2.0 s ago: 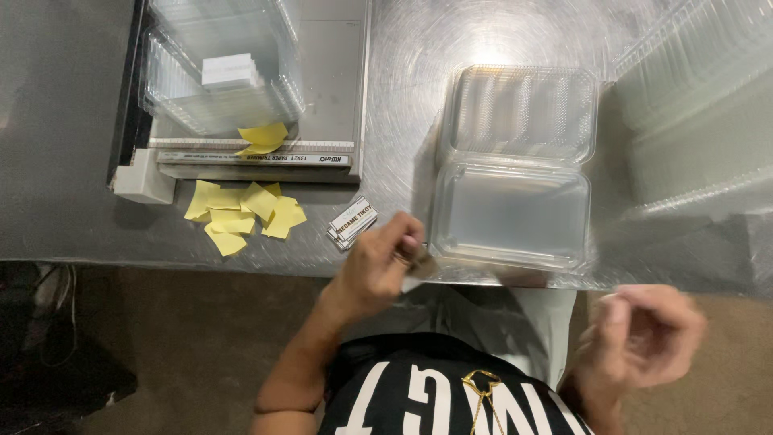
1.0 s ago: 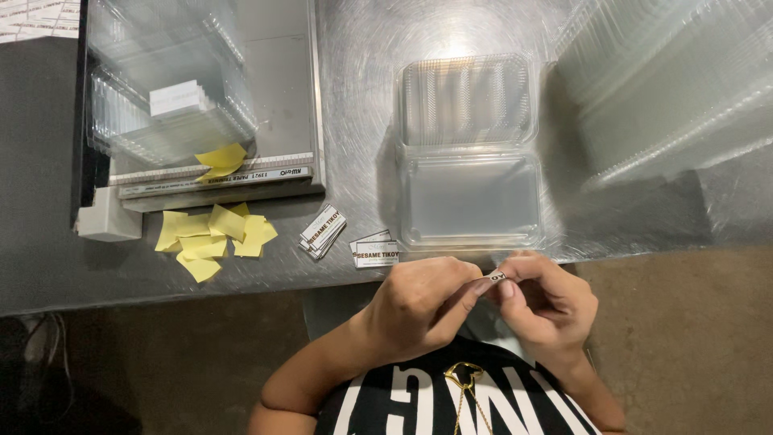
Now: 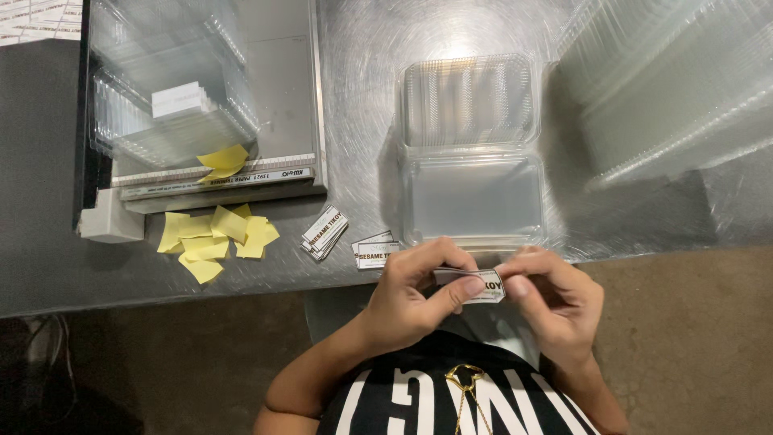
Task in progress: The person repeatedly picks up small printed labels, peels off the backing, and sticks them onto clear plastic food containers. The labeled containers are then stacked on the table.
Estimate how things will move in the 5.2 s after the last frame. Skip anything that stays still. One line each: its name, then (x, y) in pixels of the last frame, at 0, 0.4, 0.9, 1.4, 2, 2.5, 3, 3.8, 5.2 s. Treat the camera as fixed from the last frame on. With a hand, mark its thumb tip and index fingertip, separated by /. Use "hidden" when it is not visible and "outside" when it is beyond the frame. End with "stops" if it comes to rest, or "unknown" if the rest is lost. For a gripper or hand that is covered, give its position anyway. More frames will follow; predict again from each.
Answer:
clear plastic clamshell container: (471, 151) (471, 151) (471, 151) (471, 151) (471, 151) (468, 164) (474, 156) (486, 153) (136, 32)
white Sesame Tikoy label: (471, 285) (461, 329) (494, 276) (471, 224) (472, 222) (473, 211) (469, 201) (478, 211) (136, 55)
yellow label backing paper: hidden (486, 318) (383, 283) hidden hidden hidden hidden hidden (211, 122)
left hand: (478, 289)/(471, 283) (470, 318)/(474, 302) (415, 305)/(411, 259) (456, 219)/(440, 222) (464, 213)/(424, 196) (479, 268)/(447, 171) (478, 270)/(447, 170) (482, 278)/(454, 175) (124, 62)/(186, 65)
right hand: (514, 284)/(505, 278) (493, 327)/(497, 320) (517, 282)/(521, 281) (490, 214)/(510, 229) (486, 215)/(532, 216) (576, 230)/(579, 208) (576, 262)/(554, 252) (568, 252)/(557, 253) (587, 247)/(576, 246)

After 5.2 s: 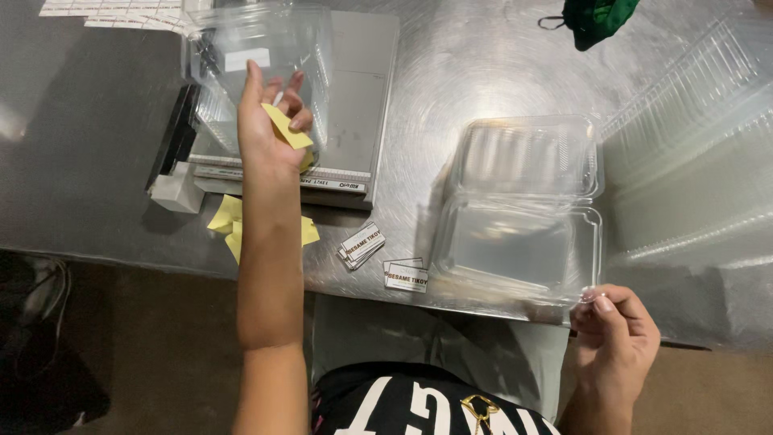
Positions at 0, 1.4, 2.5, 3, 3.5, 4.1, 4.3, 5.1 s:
clear plastic clamshell container: (257, 42) (266, 87) stops
white Sesame Tikoy label: (246, 59) (264, 109) stops
white Sesame Tikoy label: (406, 278) (406, 278) (465, 296) (484, 316) (490, 316) stops
yellow label backing paper: (286, 126) (296, 175) stops
left hand: (243, 63)/(281, 76) (321, 230)/(311, 213) (451, 288)/(440, 285) (480, 330)/(472, 308) (489, 318)/(483, 314) (488, 316)/(481, 311) (489, 320)/(486, 317) (485, 322)/(484, 319)
right hand: (603, 302)/(593, 300) (564, 291)/(559, 300) (502, 316)/(505, 305) (504, 323)/(504, 322) (503, 326)/(502, 323) stops

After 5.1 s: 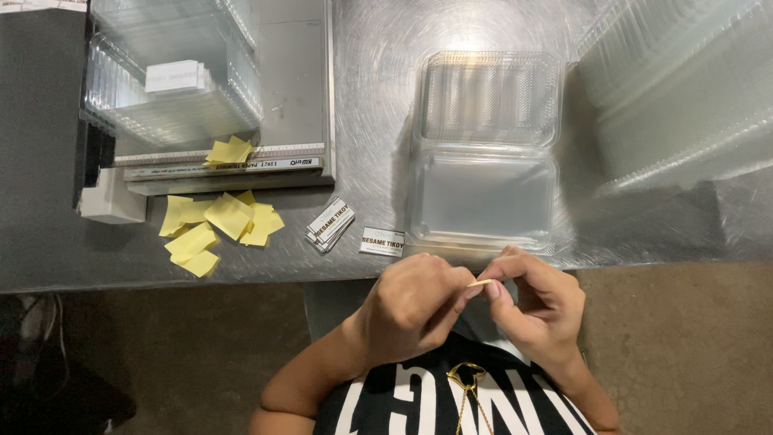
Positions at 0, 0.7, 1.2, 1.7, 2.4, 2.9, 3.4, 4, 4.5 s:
clear plastic clamshell container: (488, 149) (488, 149) (488, 149) (488, 149) (488, 149) (488, 149) (488, 149) (383, 70) (126, 8)
white Sesame Tikoy label: (478, 283) (475, 278) (465, 280) (468, 311) (500, 261) (489, 219) (490, 217) (369, 128) (49, 46)
yellow label backing paper: hidden hidden hidden (459, 335) (264, 205) stops
left hand: (469, 288)/(466, 287) (466, 279)/(459, 276) (472, 281)/(465, 274) (450, 315)/(440, 310) (476, 278)/(456, 257) (472, 210)/(456, 214) (484, 217)/(460, 162) (377, 161)/(355, 60) (59, 49)/(102, 45)
right hand: (488, 287)/(484, 281) (487, 282)/(484, 275) (505, 272)/(500, 272) (472, 315)/(475, 303) (514, 267)/(522, 266) (500, 215)/(516, 233) (506, 213)/(552, 218) (611, 238)/(604, 232) (588, 249)/(580, 248)

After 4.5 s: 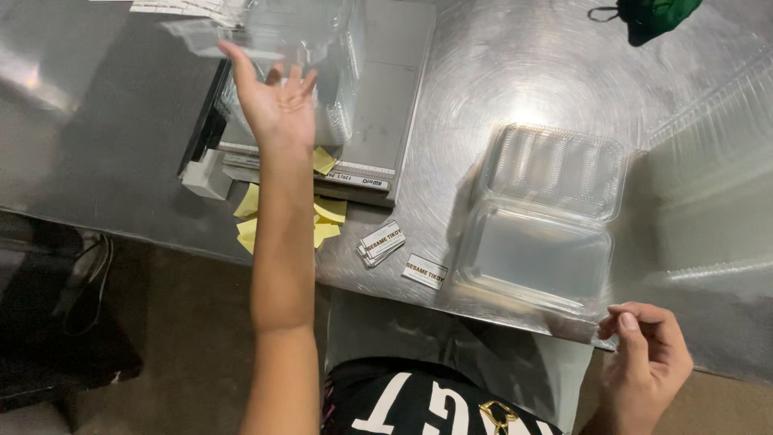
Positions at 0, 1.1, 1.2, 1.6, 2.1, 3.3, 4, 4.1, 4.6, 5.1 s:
clear plastic clamshell container: (272, 30) (301, 61) stops
white Sesame Tikoy label: (211, 48) (295, 85) stops
white Sesame Tikoy label: (424, 272) (428, 267) (429, 260) (494, 313) (527, 316) (533, 326) (532, 326) (533, 325) (518, 312) (516, 317)
left hand: (221, 52)/(241, 53) (425, 276)/(419, 254) (427, 268)/(418, 252) (478, 307)/(473, 298) (516, 319)/(513, 314) (519, 327)/(519, 324) (521, 327)/(518, 324) (519, 323)/(517, 320) (520, 314)/(515, 308) (521, 320)/(521, 321)
right hand: (627, 318)/(619, 315) (615, 317)/(610, 318) (613, 319)/(608, 320) (528, 340)/(532, 326) (538, 325)/(534, 324) (534, 332)/(531, 327) (538, 335)/(532, 325) (542, 334)/(532, 321) (539, 334)/(538, 326) (537, 333)/(535, 327)

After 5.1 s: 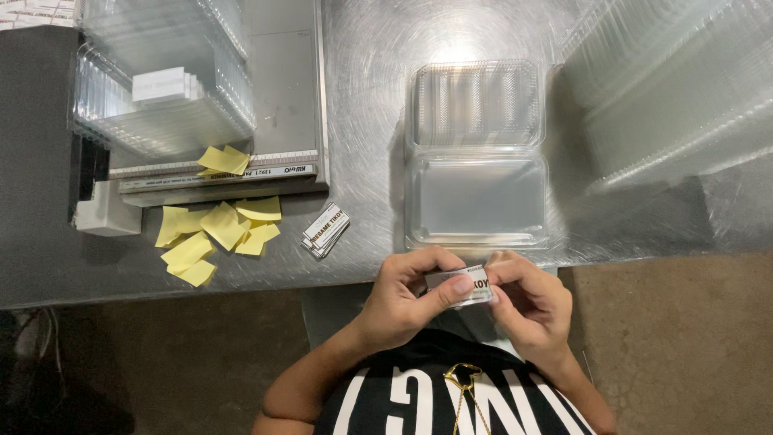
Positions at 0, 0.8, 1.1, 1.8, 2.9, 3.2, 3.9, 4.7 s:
clear plastic clamshell container: (476, 153) (476, 153) (476, 153) (476, 153) (476, 153) (479, 143) (124, 0) (157, 75)
white Sesame Tikoy label: (460, 285) (456, 311) (458, 290) (495, 227) (481, 205) (479, 190) outside (151, 81)
yellow label backing paper: hidden (455, 334) (426, 278) (267, 222) stops
left hand: (466, 286)/(468, 285) (452, 325)/(445, 305) (408, 270)/(401, 261) (478, 219)/(462, 222) (499, 265)/(482, 164) (498, 255)/(479, 151) (55, 48)/outside (154, 170)/(68, 170)
right hand: (488, 292)/(484, 286) (466, 311)/(470, 302) (481, 304)/(484, 297) (515, 228)/(527, 241) (550, 205)/(551, 200) (575, 233)/(568, 215) (548, 244)/(557, 235) (566, 252)/(571, 248)

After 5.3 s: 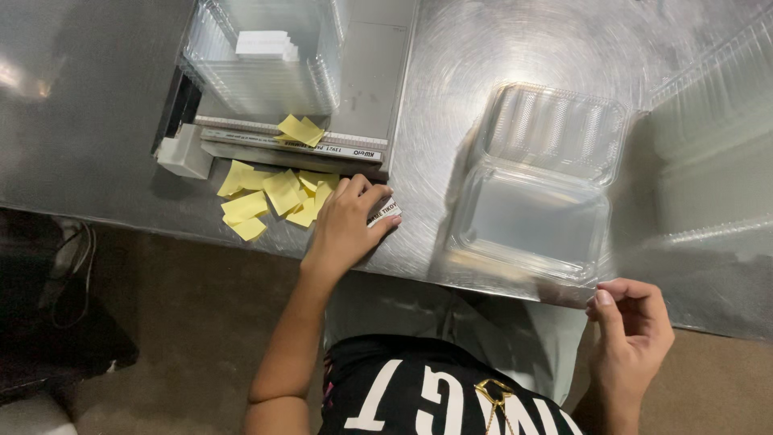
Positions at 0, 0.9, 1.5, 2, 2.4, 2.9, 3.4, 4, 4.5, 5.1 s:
white Sesame Tikoy label: (383, 213) (378, 214) (378, 210) (378, 209) (388, 206) (523, 306) (526, 306) (522, 303) (520, 303) (517, 324)
left hand: (397, 221)/(388, 194) (353, 225)/(344, 214) (394, 216)/(379, 193) (392, 217)/(377, 194) (400, 211)/(394, 211) (527, 295)/(526, 292) (530, 300)/(526, 293) (520, 293)/(523, 287) (525, 293)/(519, 286) (525, 317)/(523, 307)
right hand: (600, 291)/(605, 289) (631, 298)/(634, 302) (623, 307)/(630, 306) (618, 308)/(624, 311) (631, 311)/(640, 312) (533, 318)/(537, 309) (537, 314)/(536, 308) (537, 313)/(534, 300) (535, 311)/(531, 304) (527, 336)/(531, 334)

